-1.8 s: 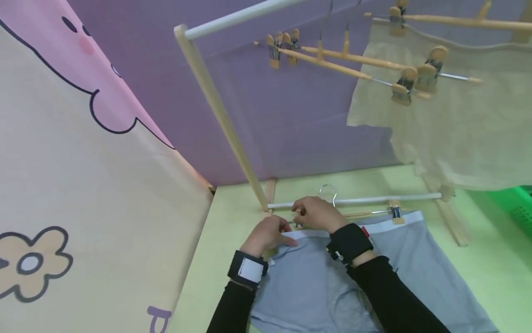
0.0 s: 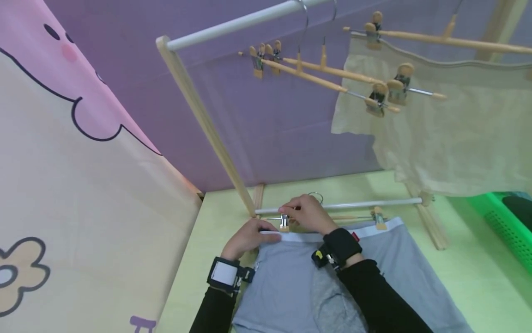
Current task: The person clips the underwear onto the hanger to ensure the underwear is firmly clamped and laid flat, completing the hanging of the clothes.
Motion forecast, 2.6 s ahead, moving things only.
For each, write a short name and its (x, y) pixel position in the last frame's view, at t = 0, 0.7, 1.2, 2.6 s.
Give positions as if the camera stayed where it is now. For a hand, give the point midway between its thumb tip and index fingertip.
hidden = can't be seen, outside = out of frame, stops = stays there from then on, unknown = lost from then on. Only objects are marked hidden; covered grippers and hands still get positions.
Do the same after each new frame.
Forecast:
right hand: (280, 212) (279, 216) (285, 211) (375, 224)

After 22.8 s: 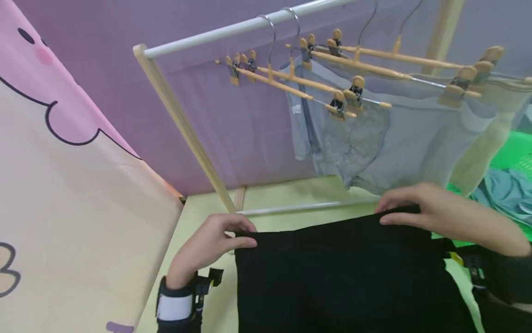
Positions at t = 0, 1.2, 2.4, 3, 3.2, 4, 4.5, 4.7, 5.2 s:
black underwear: (341, 277) (330, 275) (323, 274) stops
left hand: (257, 240) (287, 267) (228, 185) (210, 172) (217, 174) (222, 179) stops
right hand: (380, 220) (340, 249) (342, 243) (342, 246) (340, 243) (344, 155) (354, 106) (354, 99) (357, 87)

